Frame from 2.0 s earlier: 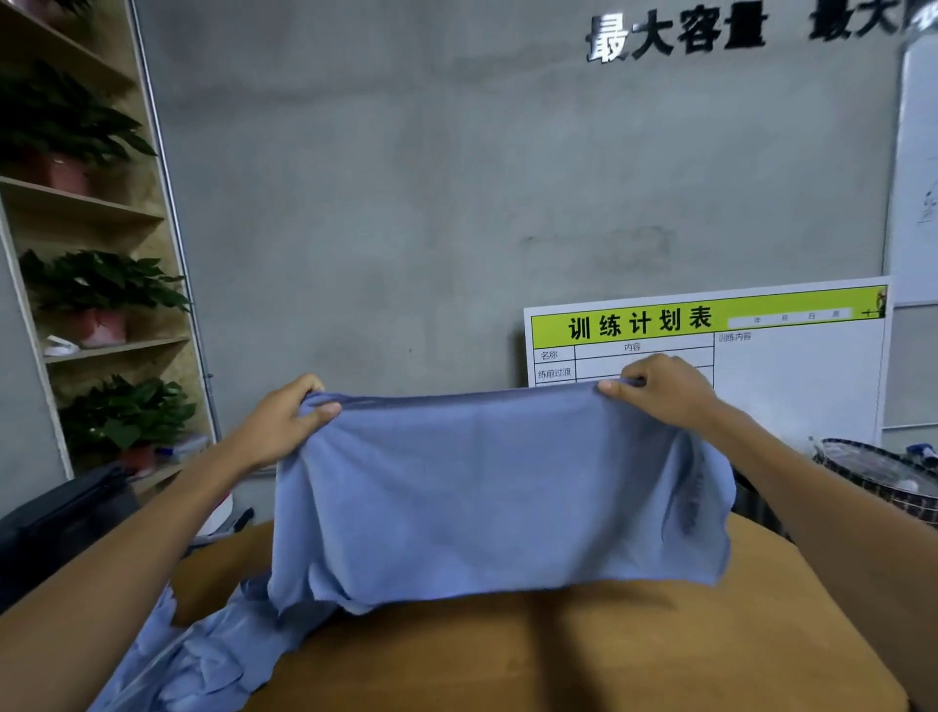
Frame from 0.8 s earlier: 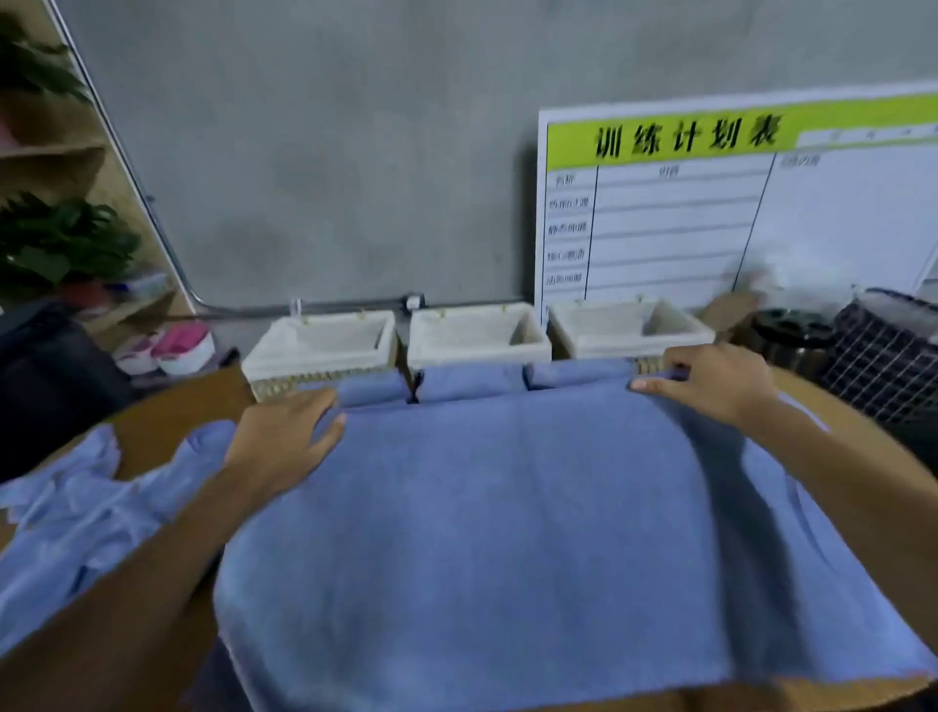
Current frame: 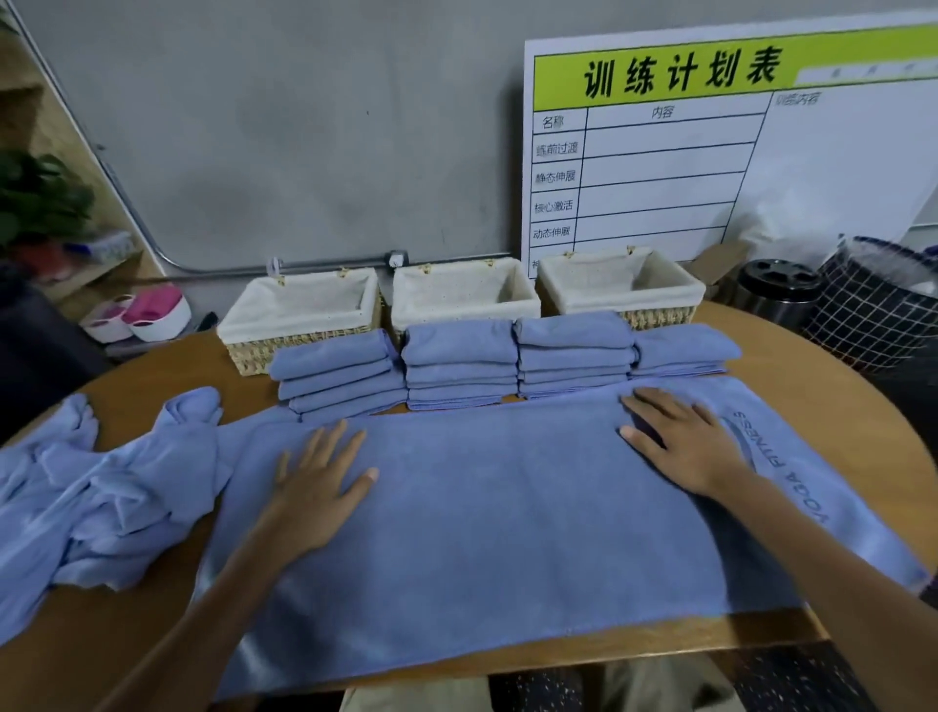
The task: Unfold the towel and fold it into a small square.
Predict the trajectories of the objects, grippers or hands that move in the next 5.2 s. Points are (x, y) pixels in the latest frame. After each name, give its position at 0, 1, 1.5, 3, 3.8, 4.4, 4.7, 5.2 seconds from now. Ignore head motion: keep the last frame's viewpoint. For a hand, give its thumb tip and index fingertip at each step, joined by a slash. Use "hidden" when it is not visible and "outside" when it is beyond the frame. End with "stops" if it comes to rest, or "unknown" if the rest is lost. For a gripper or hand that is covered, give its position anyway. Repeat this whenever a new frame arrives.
blue yoga fitness towel: (520, 521) (524, 523) (524, 523) (534, 508) (502, 490) (504, 504) stops
left hand: (374, 474)/(364, 431) (385, 498)/(388, 489) (457, 637)/(449, 619) (351, 568)/(354, 571) (236, 523)/(237, 534) (216, 549)/(235, 542) (238, 545)/(241, 545) (233, 554)/(247, 552)
right hand: (629, 430)/(626, 397) (653, 426)/(656, 436) (507, 558)/(507, 529) (620, 594)/(625, 581) (764, 479)/(777, 496) (754, 491)/(797, 518) (754, 502)/(803, 529) (755, 509)/(793, 531)

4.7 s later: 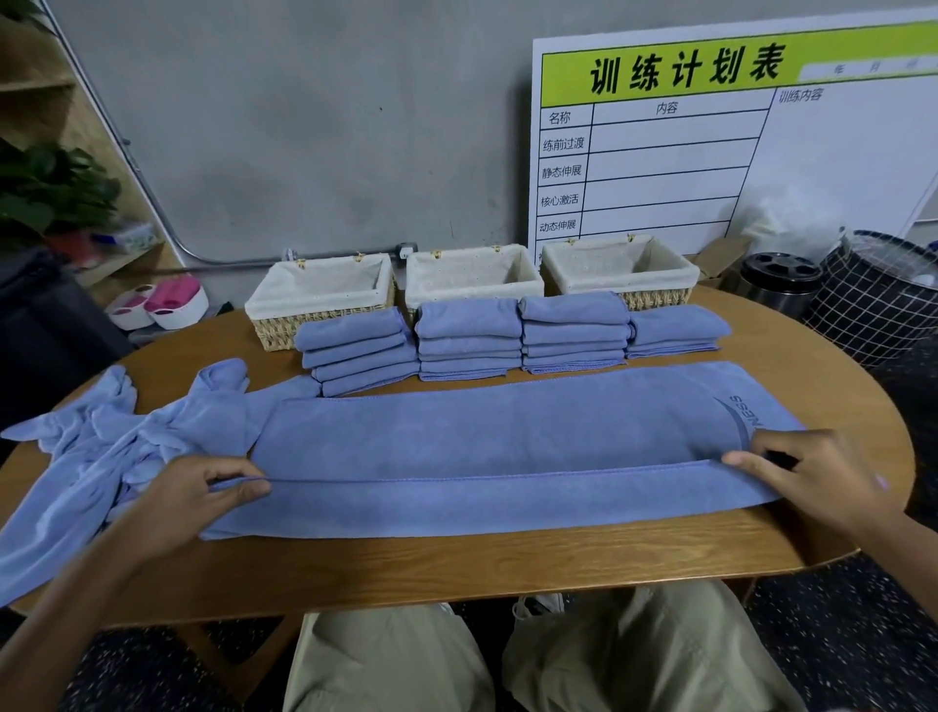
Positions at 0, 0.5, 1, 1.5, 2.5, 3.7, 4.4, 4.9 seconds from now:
blue yoga fitness towel: (506, 455) (511, 457) (509, 457) (507, 453) (518, 425) (518, 427) (516, 425) (512, 420)
left hand: (276, 480)/(277, 484) (269, 494)/(282, 491) (281, 489)/(282, 491) (263, 491)/(277, 490) (389, 423)/(391, 413) (362, 457)/(345, 411) (502, 406)/(499, 409) (763, 375)/(771, 357)
right hand: (732, 453)/(777, 478) (732, 457)/(768, 480) (734, 460)/(764, 481) (744, 454)/(771, 473) (651, 377)/(654, 377) (660, 417)/(665, 381) (774, 412)/(797, 407) (792, 410)/(837, 421)

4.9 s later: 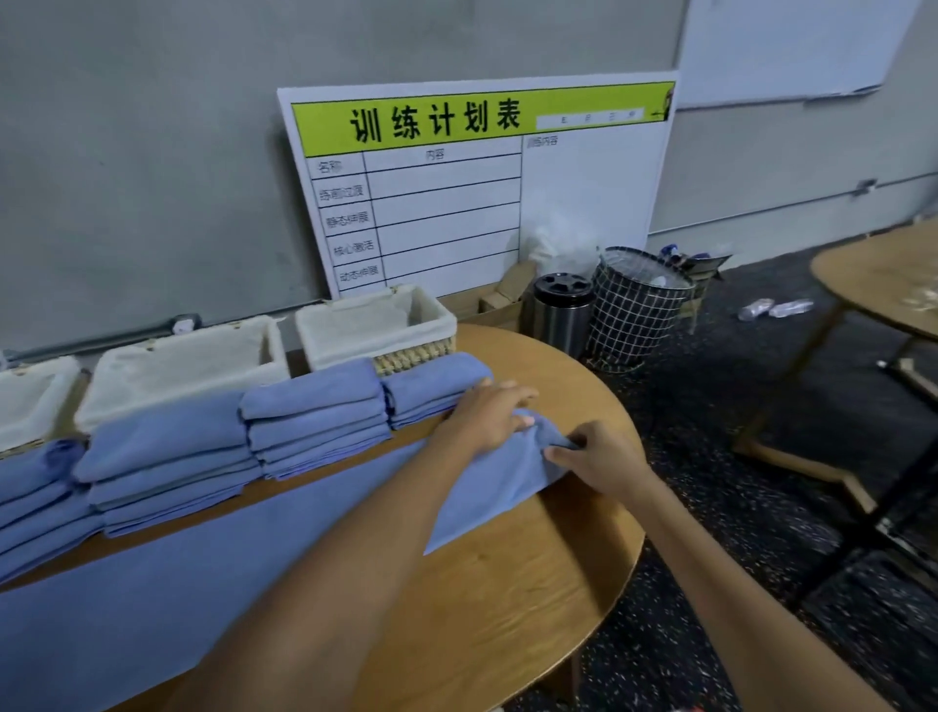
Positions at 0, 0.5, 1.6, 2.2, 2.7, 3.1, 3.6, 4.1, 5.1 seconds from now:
blue yoga fitness towel: (249, 555) (318, 553) (52, 649) (48, 654) (84, 636) (122, 624) (124, 637) (302, 568) (179, 609)
left hand: (526, 416)/(532, 394) (505, 400)/(525, 400) outside outside (88, 628)/(111, 569) outside/(14, 589) (248, 520)/(273, 480) (409, 466)/(418, 460) (17, 601)/(89, 590)
right hand: (549, 451)/(583, 458) (553, 429)/(557, 435) outside outside (96, 608)/(147, 549) (209, 561)/(279, 491) (286, 528)/(297, 532) (425, 481)/(436, 471) (29, 626)/(76, 647)

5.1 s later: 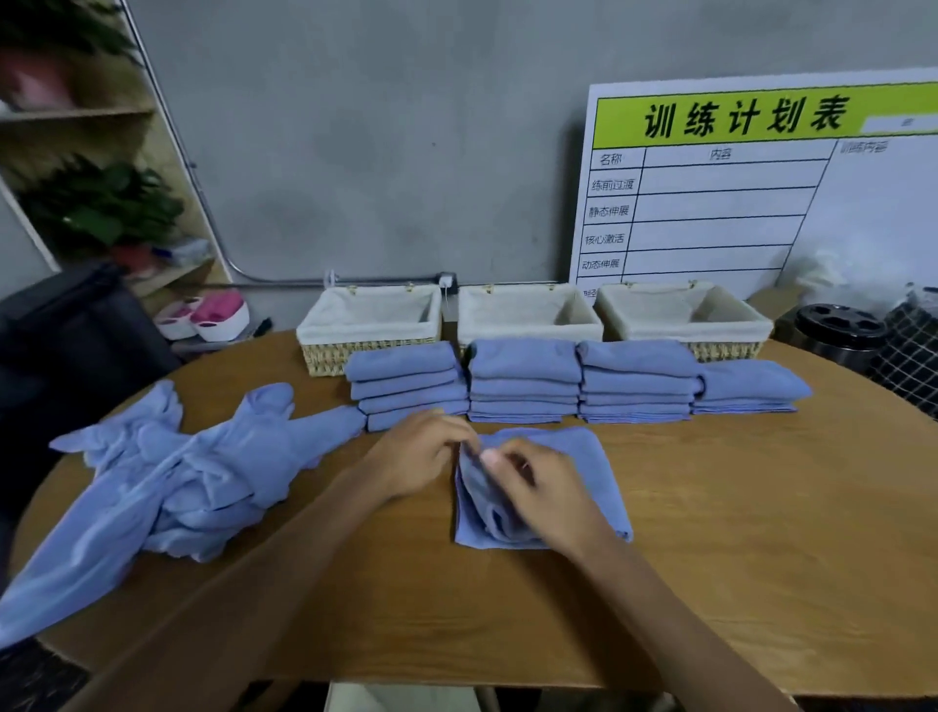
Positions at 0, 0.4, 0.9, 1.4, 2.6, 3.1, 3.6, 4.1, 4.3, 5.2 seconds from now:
blue yoga fitness towel: (542, 487) (541, 490) (527, 514) (521, 505) (521, 505) (526, 508) (529, 498) (524, 468) (519, 461) (520, 473)
left hand: (442, 439)/(476, 450) (557, 511)/(564, 464) (517, 475)/(535, 456) (542, 504)/(524, 448) (532, 512)/(513, 452) (534, 573)/(533, 528) (519, 531)/(526, 521) (499, 466)/(482, 439) (487, 443)/(461, 427) (491, 454)/(450, 418)
right hand: (487, 455)/(501, 482) (573, 461)/(549, 441) (556, 489)/(573, 509) (551, 482)/(548, 444) (544, 490)/(546, 444) (555, 497)/(549, 478) (560, 538)/(554, 511) (559, 447)/(565, 443) (552, 424)/(564, 437) (550, 440)/(577, 421)

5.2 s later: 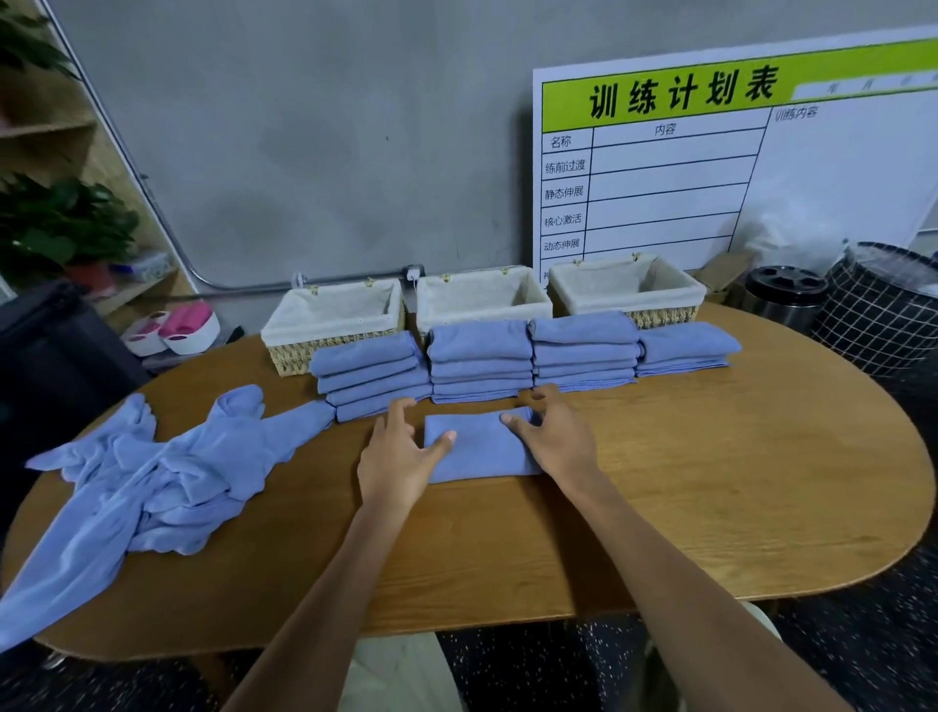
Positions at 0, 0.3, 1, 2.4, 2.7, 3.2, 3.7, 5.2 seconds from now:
blue yoga fitness towel: (481, 445) (482, 445) (534, 442) (670, 407) (697, 309) (677, 332) (679, 320) (679, 320)
blue yoga fitness towel: (169, 484) (169, 484) (169, 484) (169, 484) hidden hidden hidden (151, 452)
left hand: (451, 430)/(412, 401) (453, 429)/(415, 398) (544, 413)/(482, 374) (665, 397)/(652, 340) (694, 303)/(669, 271) (668, 325)/(651, 297) (613, 318)/(620, 315) (184, 376)/(182, 388)
right hand: (504, 412)/(530, 393) (508, 418)/(533, 392) (549, 449)/(583, 429) (700, 387)/(727, 366) (725, 292)/(761, 287) (696, 316)/(723, 324) (725, 293)/(742, 290) (255, 385)/(256, 370)

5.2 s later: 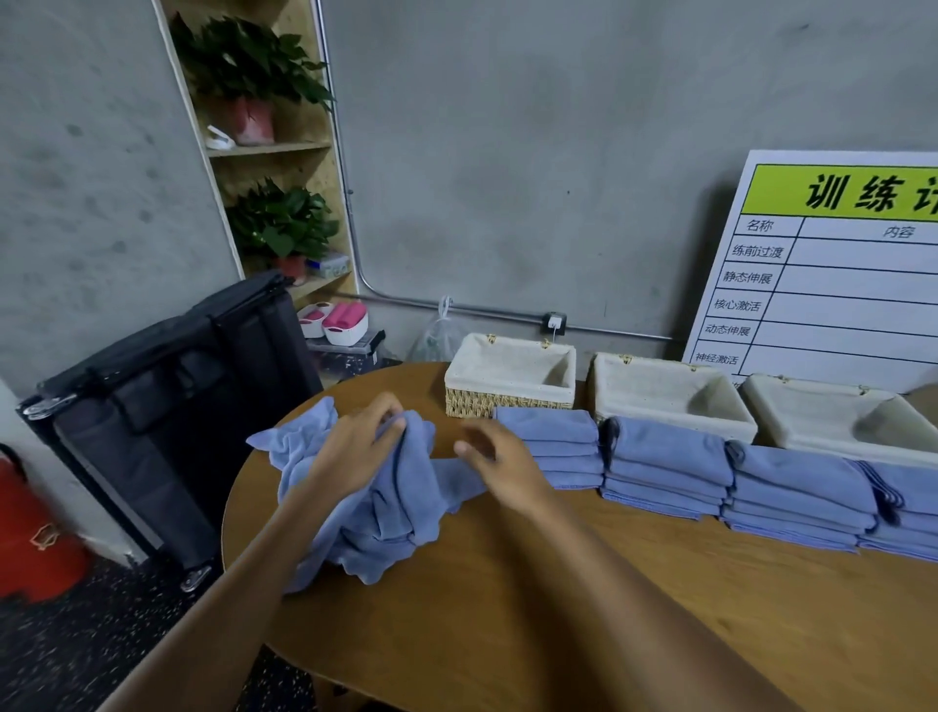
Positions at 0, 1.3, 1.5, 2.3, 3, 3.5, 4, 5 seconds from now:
blue yoga fitness towel: (378, 492) (672, 524) (690, 512) (844, 579) (809, 543) outside (702, 654) (707, 666)
left hand: (402, 417)/(397, 427) (661, 393)/(624, 381) (653, 374)/(636, 357) (661, 345)/(607, 320) (613, 383)/(534, 366) (691, 284)/(606, 313) (573, 487)/(534, 484) (570, 557)/(532, 501)
right hand: (458, 442)/(457, 425) (672, 396)/(701, 416) (740, 397)/(799, 439) (910, 420)/outside outside outside (805, 504)/(862, 519) (793, 598)/(761, 547)

